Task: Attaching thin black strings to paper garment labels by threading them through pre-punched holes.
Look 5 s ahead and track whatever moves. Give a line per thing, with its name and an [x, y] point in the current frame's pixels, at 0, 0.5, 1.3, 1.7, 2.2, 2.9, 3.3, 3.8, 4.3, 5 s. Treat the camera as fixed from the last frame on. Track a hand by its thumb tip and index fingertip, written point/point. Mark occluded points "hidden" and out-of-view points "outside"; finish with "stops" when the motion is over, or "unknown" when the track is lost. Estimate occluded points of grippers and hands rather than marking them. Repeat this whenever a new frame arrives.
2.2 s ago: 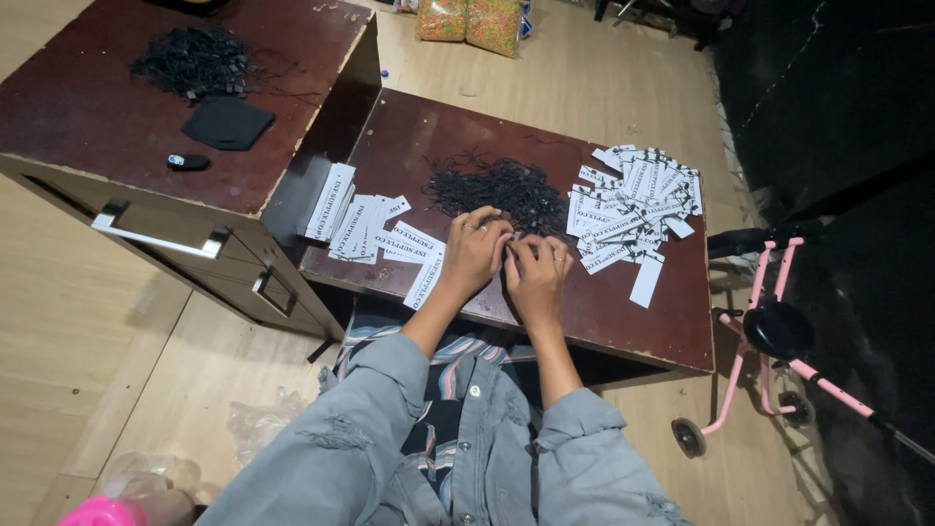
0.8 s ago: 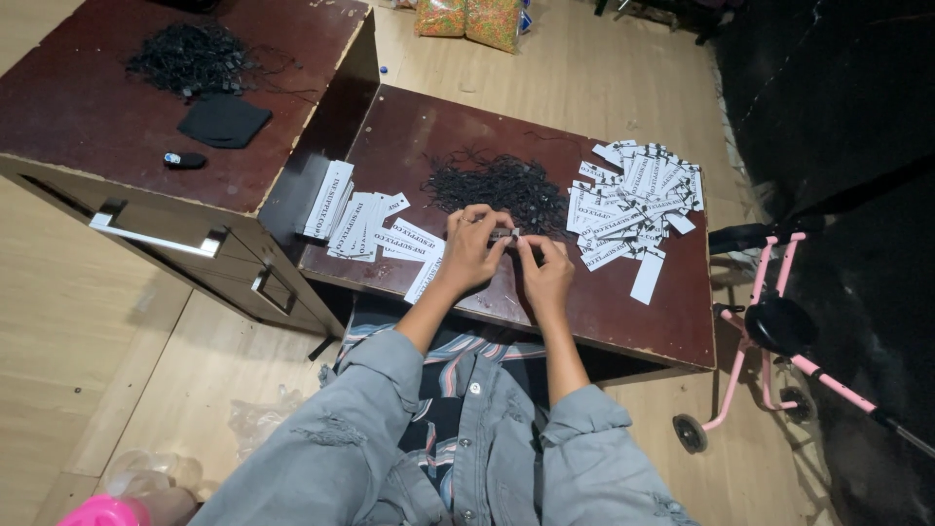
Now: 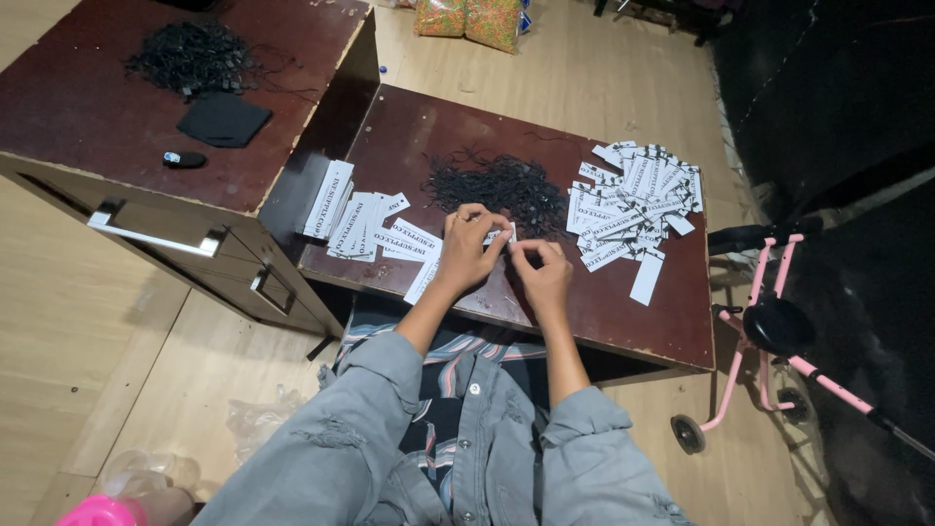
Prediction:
white paper garment label: [500, 235] [504, 230] [613, 232] [613, 232] [613, 232] hidden hidden hidden hidden hidden
black fabric piece: [224, 120] [224, 120] [224, 120] [224, 120] [224, 120] [224, 120] [224, 120] [491, 137] [497, 161] [536, 265]
white paper garment label: [422, 276] [422, 276] [446, 269] [464, 265] [463, 277] [581, 304] stops
left hand: [509, 234]/[508, 230] [502, 223]/[503, 204] [447, 189]/[484, 197] [417, 180]/[467, 177] [427, 181]/[459, 176] [493, 156]/[497, 143] [498, 144]/[501, 134] [496, 163]/[497, 138] [498, 176]/[496, 159] [506, 276]/[513, 267]
right hand: [512, 248]/[515, 246] [527, 241]/[530, 239] [585, 237]/[587, 235] [471, 266]/[471, 256] [484, 253]/[486, 246] [491, 200]/[491, 188] [494, 172]/[499, 155] [500, 175]/[502, 150] [501, 177]/[546, 159] [554, 257]/[563, 239]

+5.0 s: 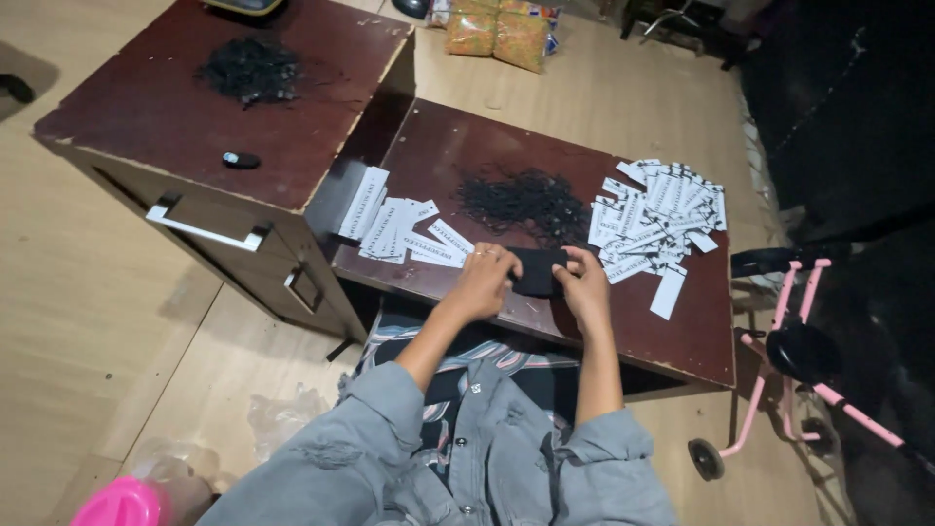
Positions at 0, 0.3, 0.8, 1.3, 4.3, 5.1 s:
black fabric piece: [538, 272] [521, 285] [509, 289] [463, 286] stops
white paper garment label: [563, 272] [563, 272] [563, 272] [563, 272] [506, 236] [517, 231]
few overlapping white labels: [441, 247] [441, 247] [441, 247] [441, 247] [418, 252] [425, 247]
left hand: [508, 284]/[515, 275] [491, 267]/[495, 262] [506, 255]/[527, 240] [484, 254]/[498, 236] [490, 239]/[487, 228] [505, 236]/[502, 223]
right hand: [556, 267]/[565, 250] [538, 283]/[550, 267] [500, 301]/[506, 285] [495, 251]/[495, 244] [437, 267]/[434, 247] [519, 254]/[522, 249]

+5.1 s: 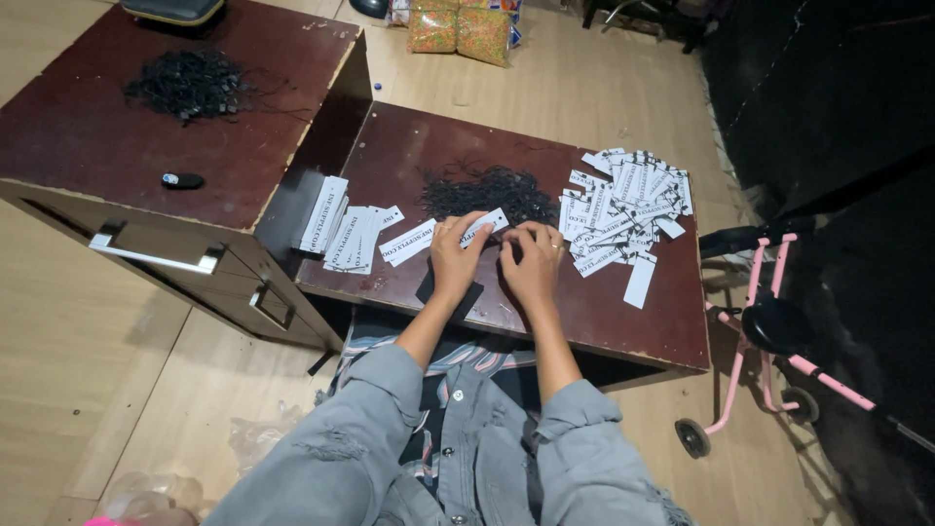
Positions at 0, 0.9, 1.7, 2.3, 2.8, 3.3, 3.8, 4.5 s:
left hand: [487, 228]/[484, 215] [483, 226]/[482, 219] [495, 231]/[487, 214] [509, 254]/[506, 234] [504, 260]/[498, 247] [500, 252]/[493, 242] [499, 241]/[490, 234] [507, 250]/[498, 239]
right hand: [503, 245]/[506, 240] [522, 228]/[533, 223] [531, 234]/[533, 232] [514, 237]/[514, 230] [544, 229]/[540, 224] [589, 248]/[592, 243] [547, 244]/[543, 231] [522, 238]/[520, 234]

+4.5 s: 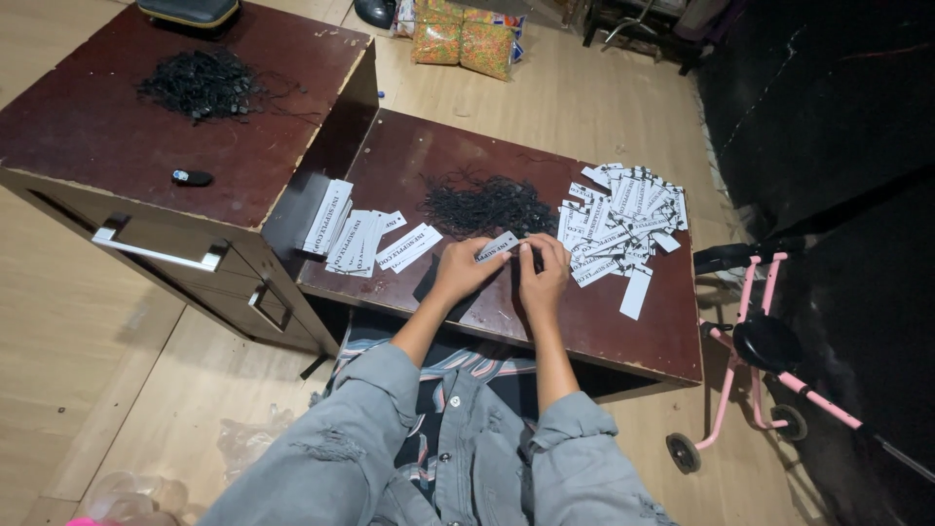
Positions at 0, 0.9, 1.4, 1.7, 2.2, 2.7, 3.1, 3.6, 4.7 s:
thin black string: [522, 244] [522, 243] [518, 245] [520, 245] [524, 244] [523, 246] [527, 245] [537, 258] [510, 251]
left hand: [508, 257]/[500, 246] [495, 245]/[497, 226] [500, 255]/[503, 241] stops
right hand: [524, 246]/[522, 242] [526, 245]/[525, 241] [520, 248]/[524, 245] [518, 249]/[523, 248] [514, 249]/[529, 242] [514, 251]/[519, 245] [536, 242]/[538, 241] [570, 245]/[567, 246] [509, 253]/[510, 255]

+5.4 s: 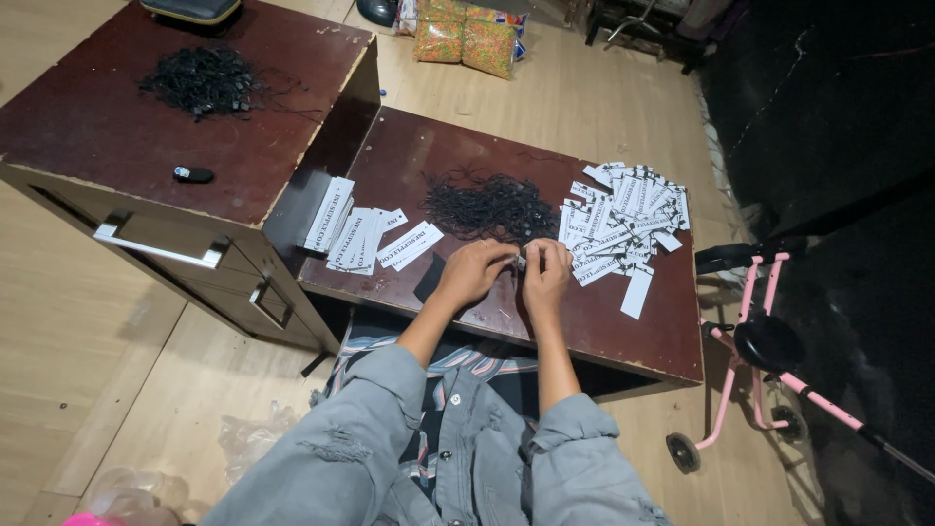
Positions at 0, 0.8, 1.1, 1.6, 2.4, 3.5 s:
white paper garment label: [514, 260] [491, 241] [493, 242] [511, 254] [490, 242] [498, 253]
thin black string: [520, 260] [504, 249] [505, 249] [515, 254] [501, 246] [505, 254]
left hand: [504, 260]/[519, 252] [495, 242]/[500, 226] [495, 245]/[501, 228] [500, 257]/[515, 247] [494, 242]/[500, 227] [503, 257]/[508, 244]
right hand: [533, 243]/[527, 249] [506, 254]/[507, 254] [510, 252]/[510, 255] [522, 246]/[520, 250] [507, 253]/[507, 252] [514, 249]/[514, 251]

